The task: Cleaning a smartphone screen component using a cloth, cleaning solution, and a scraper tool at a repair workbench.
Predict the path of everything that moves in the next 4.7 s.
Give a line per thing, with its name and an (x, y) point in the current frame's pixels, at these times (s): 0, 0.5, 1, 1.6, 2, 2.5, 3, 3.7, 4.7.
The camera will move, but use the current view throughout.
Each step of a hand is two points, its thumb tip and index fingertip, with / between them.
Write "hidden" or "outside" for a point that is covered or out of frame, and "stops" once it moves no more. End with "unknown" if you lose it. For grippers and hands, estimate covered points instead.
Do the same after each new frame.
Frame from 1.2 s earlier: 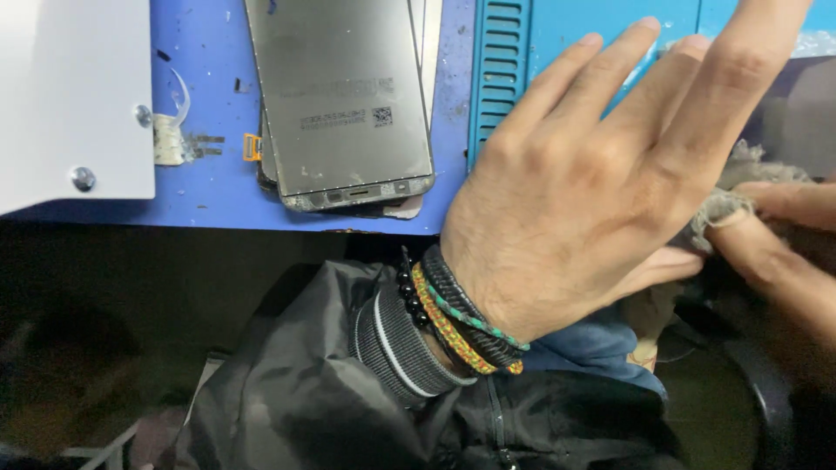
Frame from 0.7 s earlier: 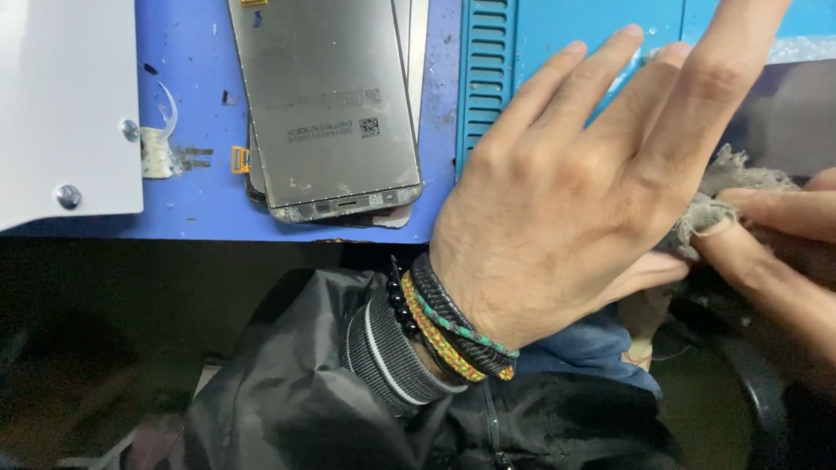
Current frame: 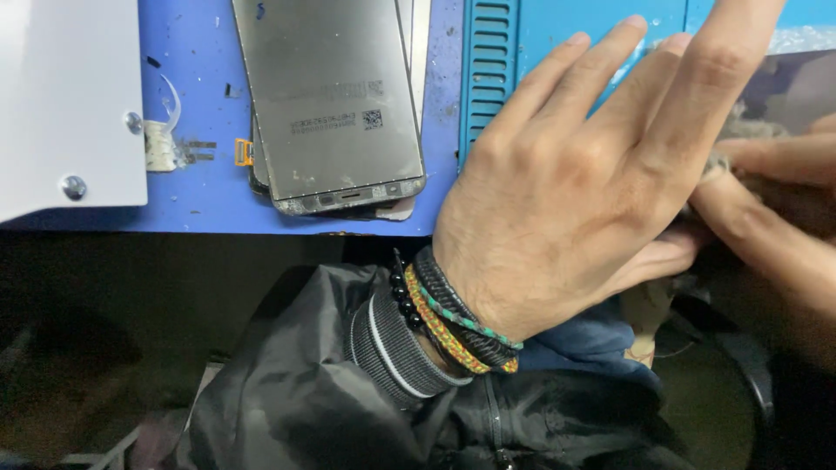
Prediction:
frayed gray cleaning cloth: (731, 146) (739, 151) (721, 156) (713, 161) (718, 182) (731, 194) (721, 165) (720, 165) (754, 175)
left hand: (700, 236)/(744, 11) (703, 239)/(755, 17) (680, 238)/(745, 20) (676, 237)/(724, 24) (686, 245)/(733, 29) (687, 243)/(732, 32) (690, 235)/(737, 24) (701, 215)/(735, 27) (703, 213)/(736, 19)
right hand: (700, 193)/(698, 170) (694, 208)/(692, 184) (708, 204)/(693, 205) (688, 201)/(688, 192) (705, 220)/(722, 198) (722, 217)/(715, 198) (704, 215)/(710, 184) (723, 196)/(726, 162) (706, 163)/(707, 140)

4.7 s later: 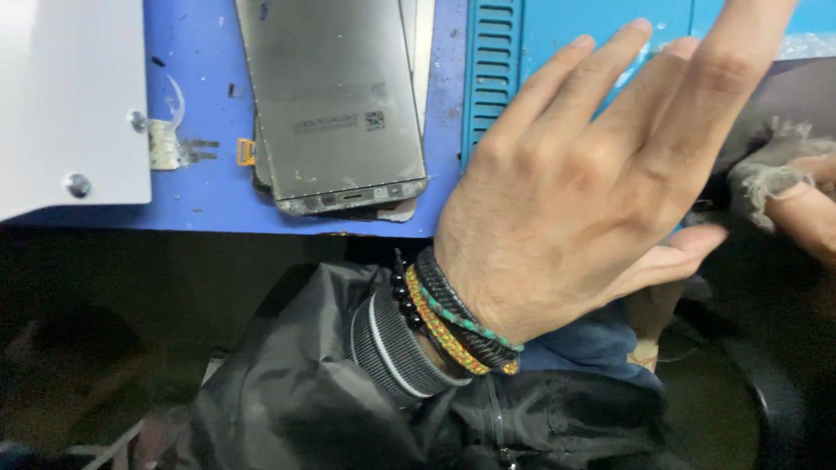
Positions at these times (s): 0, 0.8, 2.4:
frayed gray cleaning cloth: (771, 172) (763, 157) (819, 245)
left hand: (707, 209)/(731, 14) (711, 209)/outside (759, 232)/outside
right hand: (720, 160)/(722, 136) (735, 186)/(739, 171) (811, 307)/(807, 252)

